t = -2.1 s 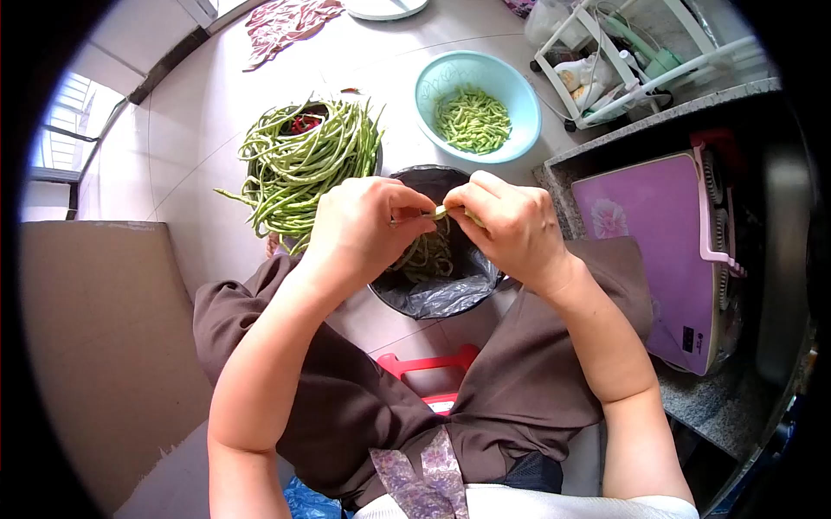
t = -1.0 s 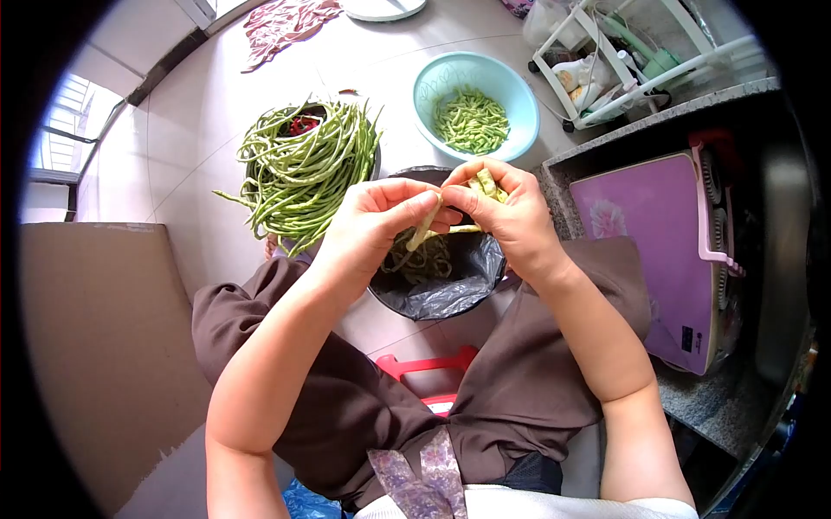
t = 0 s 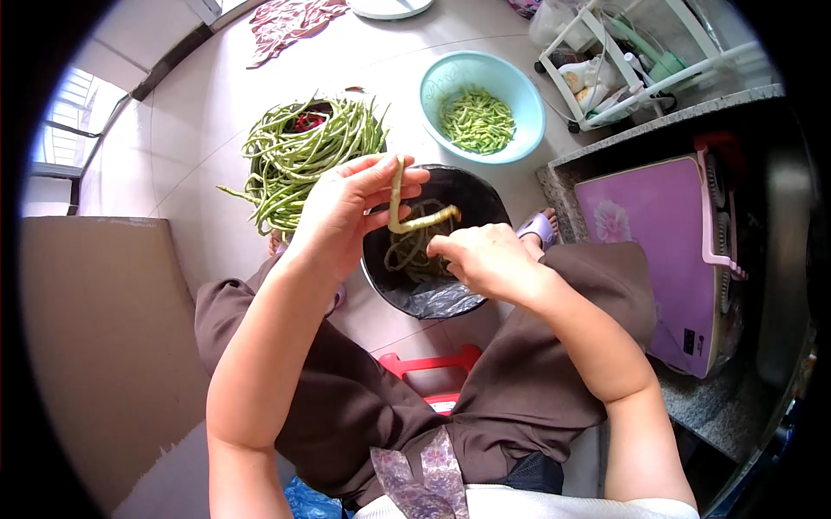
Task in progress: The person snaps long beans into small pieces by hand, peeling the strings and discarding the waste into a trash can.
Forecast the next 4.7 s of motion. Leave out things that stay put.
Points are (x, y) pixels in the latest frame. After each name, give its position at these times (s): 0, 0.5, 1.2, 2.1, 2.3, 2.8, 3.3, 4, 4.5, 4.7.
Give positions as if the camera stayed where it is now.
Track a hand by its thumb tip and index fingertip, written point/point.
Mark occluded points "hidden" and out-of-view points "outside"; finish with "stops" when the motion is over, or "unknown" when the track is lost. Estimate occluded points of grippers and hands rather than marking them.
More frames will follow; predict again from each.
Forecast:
pale wilted long bean: (397, 224) (403, 265) (416, 247) (424, 247) (421, 254) (390, 239) (412, 218) (417, 243) (447, 213) (449, 215)
handful of pale bean pieces: (459, 254) (462, 248) (493, 203) (513, 185) (501, 183) (493, 198) (491, 233) (478, 231) (468, 222) (466, 224)
left hand: (398, 157)/(411, 161) (435, 202)/(447, 212) (429, 211)/(426, 204) (439, 190)/(443, 177) (439, 182)/(447, 182) (424, 177)/(437, 177) (384, 140)/(391, 137) (435, 178)/(444, 179) (443, 222)/(442, 207) (442, 219)/(438, 214)
right hand: (447, 268)/(448, 254) (439, 239)/(436, 230) (467, 209)/(468, 200) (509, 144)/(494, 145) (461, 178)/(458, 171) (462, 198)/(463, 190) (464, 251)/(463, 243) (462, 224)/(447, 210) (472, 210)/(477, 211) (464, 218)/(474, 216)

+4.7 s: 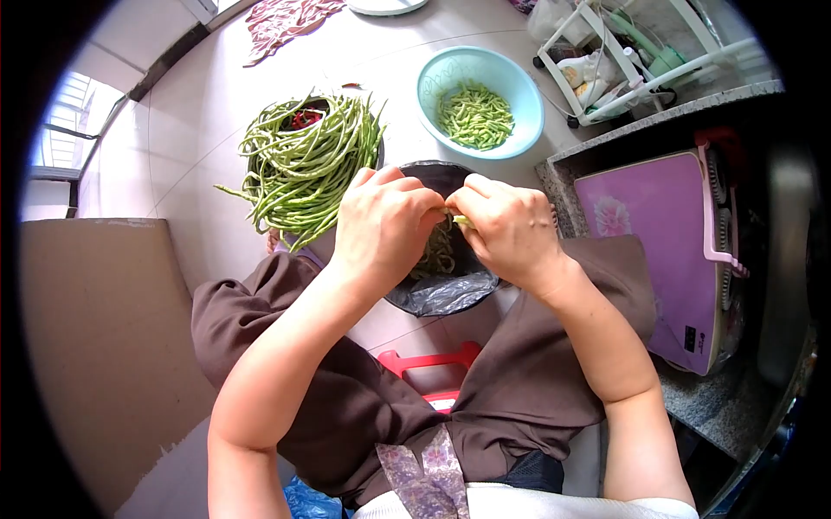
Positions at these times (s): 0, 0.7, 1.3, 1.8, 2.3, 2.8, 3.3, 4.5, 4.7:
pale wilted long bean: (445, 211) (432, 236) hidden hidden hidden hidden hidden hidden hidden
handful of pale bean pieces: (462, 221) (541, 160) (511, 186) (477, 185) (497, 167) (482, 184) (507, 171) (507, 165) (493, 178)
short pale bean segment: hidden hidden hidden (456, 199) (455, 189) (426, 175) (446, 191) (435, 200) (424, 191)
left hand: (438, 216)/(433, 211) (446, 206)/(442, 206) (439, 190)/(445, 195) (467, 224)/(463, 224) (441, 194)/(447, 198) (416, 170)/(426, 173) (441, 194)/(448, 197) (431, 199)/(436, 202) (419, 193)/(422, 196)
right hand: (460, 215)/(470, 213) (543, 125)/(523, 121) (513, 146)/(492, 157) (475, 149)/(454, 157) (508, 129)/(488, 137) (448, 183)/(448, 178) (477, 167)/(479, 163) (473, 167)/(478, 175) (467, 190)/(484, 199)

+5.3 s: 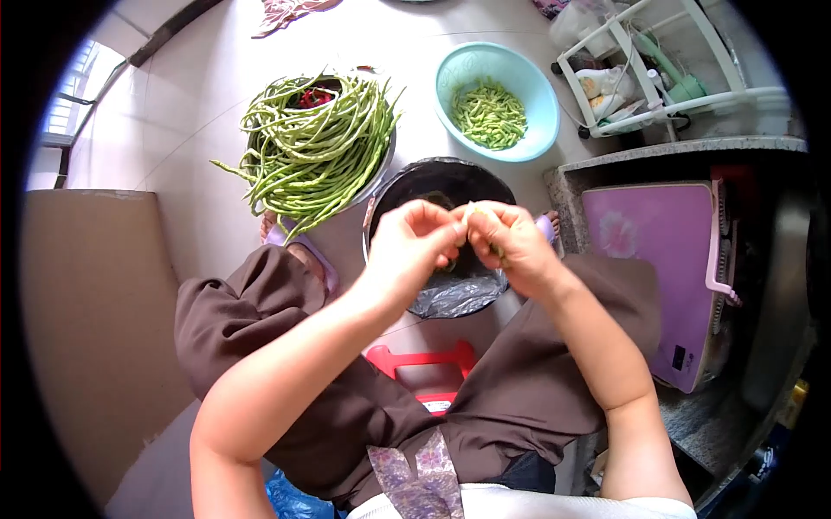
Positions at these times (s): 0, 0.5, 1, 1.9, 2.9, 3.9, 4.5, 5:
handful of pale bean pieces: (497, 248) (539, 140) hidden hidden hidden hidden hidden hidden
green long bean: hidden hidden hidden (275, 155) (433, 105) (529, 199) (531, 202) (525, 180)
left hand: (464, 226)/(456, 228) (485, 229)/(485, 234) (441, 190)/(447, 198) (422, 208)/(424, 211) (467, 161)/(495, 144) (507, 205)/(532, 164) (513, 210)/(528, 178) (513, 190)/(525, 172)
right hand: (472, 214)/(454, 223) (538, 115)/(530, 120) (347, 142)/(352, 145) (318, 141)/(321, 149) (463, 161)/(444, 178) (568, 204)/(577, 190) (552, 204)/(563, 190) (572, 194)/(563, 172)

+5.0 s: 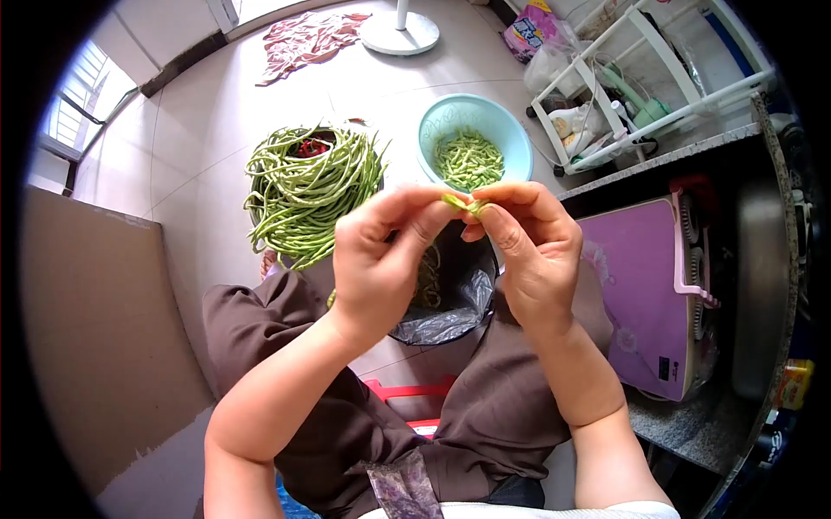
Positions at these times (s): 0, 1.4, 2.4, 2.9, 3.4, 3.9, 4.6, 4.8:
green long bean: (456, 202) (452, 220) (469, 217) (454, 202) (385, 209) (361, 213) (321, 217) (342, 239)
left hand: (447, 209)/(456, 197) (457, 235)/(453, 206) (456, 232)/(457, 213) (442, 211)/(454, 200) (383, 164)/(406, 165) (340, 151)/(368, 150) (300, 145)/(330, 138) (365, 179)/(390, 169)
right hand: (490, 209)/(483, 194) (502, 218)/(506, 205) (539, 184)/(522, 176) (482, 214)/(488, 195) (435, 265)/(441, 259) (425, 282)/(432, 287) (445, 285)/(448, 284) (438, 264)/(445, 259)

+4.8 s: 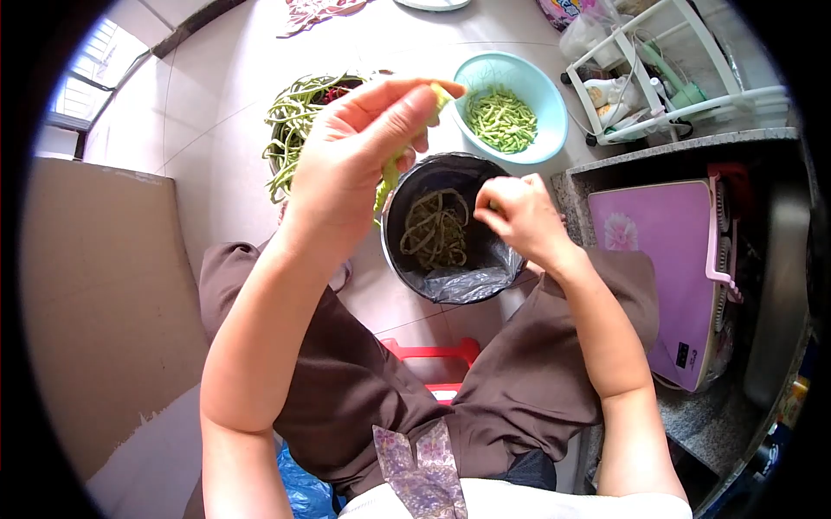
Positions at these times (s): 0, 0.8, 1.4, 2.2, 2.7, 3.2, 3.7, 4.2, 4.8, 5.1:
green long bean: (391, 169) (510, 187) (524, 168) (507, 168) (486, 147) (493, 163) (456, 167) (411, 162) (460, 118) (515, 181)
handful of green bean pieces: hidden (571, 180) (579, 180) (582, 153) (583, 137) (557, 166) (522, 188) (512, 192) (504, 194) (560, 191)
left hand: (428, 98)/(452, 95) (496, 197)/(504, 179) (518, 185)/(522, 164) (496, 179)/(505, 162) (491, 157)/(493, 140) (487, 176)/(497, 153) (460, 140)/(470, 107) (434, 109)/(450, 85) (469, 122)/(464, 86) (521, 192)/(510, 124)
right hand: (478, 216)/(487, 211) (549, 201)/(554, 175) (547, 161)/(547, 165) (529, 169)/(529, 161) (603, 120)/(586, 106) (525, 160)/(518, 161) (489, 189)/(492, 190) (485, 227)/(489, 224) (482, 200)/(490, 195) (512, 206)/(514, 162)

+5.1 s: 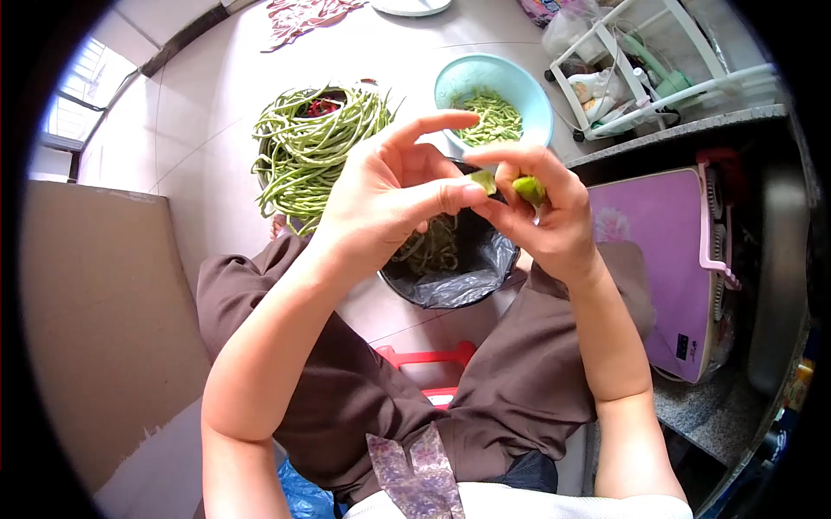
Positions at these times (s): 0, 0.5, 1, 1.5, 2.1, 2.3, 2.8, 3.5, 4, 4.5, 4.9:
green long bean: (480, 183) (503, 185) (495, 199) (465, 184) (470, 160) (473, 165) (386, 170) (465, 156) (464, 181) (478, 198) (475, 196)
handful of green bean pieces: (528, 189) (578, 186) hidden hidden (538, 175) (532, 189) (456, 253) (511, 197) (577, 183) (522, 204) (503, 207)
left hand: (484, 194)/(474, 126) (465, 191)/(480, 168) (471, 205)/(479, 190) (468, 196)/(466, 184) (463, 167)/(466, 156) (469, 175)/(472, 158) (386, 104)/(406, 105) (464, 152)/(456, 129) (462, 199)/(465, 175) (459, 209)/(466, 192) (461, 207)/(457, 194)
right hand: (481, 208)/(478, 164) (539, 204)/(548, 186) (499, 208)/(505, 193) (488, 189)/(492, 180) (494, 169)/(495, 156) (489, 178)/(501, 166) (440, 250)/(445, 240) (477, 196)/(477, 166) (530, 180)/(540, 172) (503, 205)/(505, 191) (484, 204)/(489, 193)

